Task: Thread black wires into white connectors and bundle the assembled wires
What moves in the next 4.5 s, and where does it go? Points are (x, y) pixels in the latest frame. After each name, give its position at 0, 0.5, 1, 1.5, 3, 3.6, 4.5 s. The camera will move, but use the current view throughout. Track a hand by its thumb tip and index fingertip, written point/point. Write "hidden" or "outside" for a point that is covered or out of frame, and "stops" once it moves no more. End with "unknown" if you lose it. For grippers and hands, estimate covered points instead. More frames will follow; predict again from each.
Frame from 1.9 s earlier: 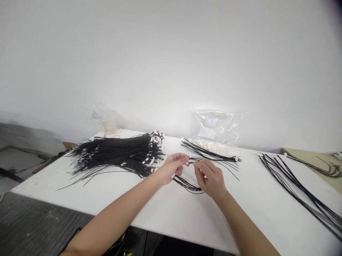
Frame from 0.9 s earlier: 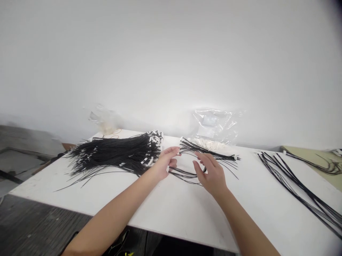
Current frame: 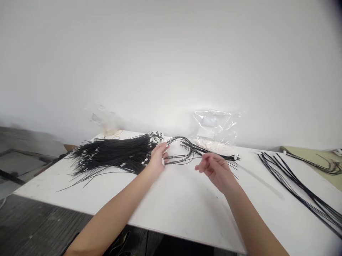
looped black wire bundle with white connectors: (191, 151) (192, 159) (188, 174) (189, 176) (195, 192) (195, 190) (192, 185)
left hand: (168, 143)/(166, 144) (174, 146)/(173, 145) (181, 154)/(181, 151) (182, 155)/(182, 152) (189, 161)/(189, 161) (188, 159)/(187, 159) (188, 158)/(189, 157)
right hand: (211, 159)/(203, 158) (228, 147)/(225, 142) (194, 166)/(190, 166) (194, 166)/(195, 172) (193, 168)/(193, 172) (192, 167)/(194, 170) (191, 165)/(194, 152)

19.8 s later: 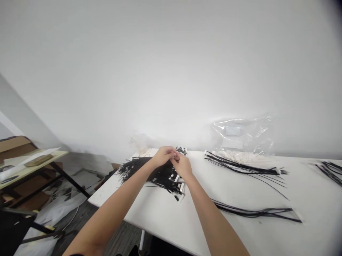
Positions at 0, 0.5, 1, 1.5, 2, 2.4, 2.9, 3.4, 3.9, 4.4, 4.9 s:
thin black wire strand: hidden (175, 157) (189, 150) (220, 148) (213, 147) (200, 145) (193, 145) (191, 142) (193, 151) (215, 151) (239, 159)
left hand: (177, 153)/(178, 153) (170, 177)/(172, 153) (163, 173)/(166, 162) (169, 172)/(170, 157) (191, 156)/(193, 160) (174, 153)/(175, 155) (169, 153)/(168, 154) (166, 149)/(166, 150) (169, 156)/(169, 161) (187, 155)/(188, 157) (210, 156)/(213, 156)
right hand: (174, 156)/(174, 156) (179, 153)/(178, 158) (202, 143)/(199, 146) (244, 141)/(240, 143) (243, 141)/(239, 142) (224, 140)/(223, 143) (215, 141)/(216, 143) (213, 142)/(214, 142) (213, 142)/(213, 143) (238, 144)/(241, 146) (280, 157)/(284, 162)

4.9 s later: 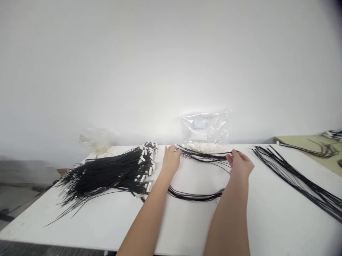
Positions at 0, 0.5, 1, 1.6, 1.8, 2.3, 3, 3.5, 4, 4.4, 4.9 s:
black wire bundle with one white connector: (194, 198) (194, 198) (194, 198) (194, 198) (194, 198) (194, 198) (194, 198) (200, 189) (199, 188) (197, 174) (198, 171)
left hand: (179, 153)/(182, 152) (181, 160)/(185, 157) (186, 163)/(187, 164) (196, 172)/(195, 176) (172, 169)/(175, 169) (164, 177)/(169, 175) (207, 197)/(205, 188) (203, 195)/(207, 194) (201, 194)/(206, 191) (196, 183)/(201, 179) (204, 172)/(204, 172)
right hand: (233, 149)/(235, 152) (234, 145)/(240, 144) (213, 162)/(209, 157) (214, 158)/(209, 152) (212, 157)/(209, 153) (211, 158)/(209, 153) (212, 157)/(210, 155) (213, 156)/(209, 155) (213, 154)/(211, 155) (231, 143)/(230, 140) (226, 144)/(222, 141)

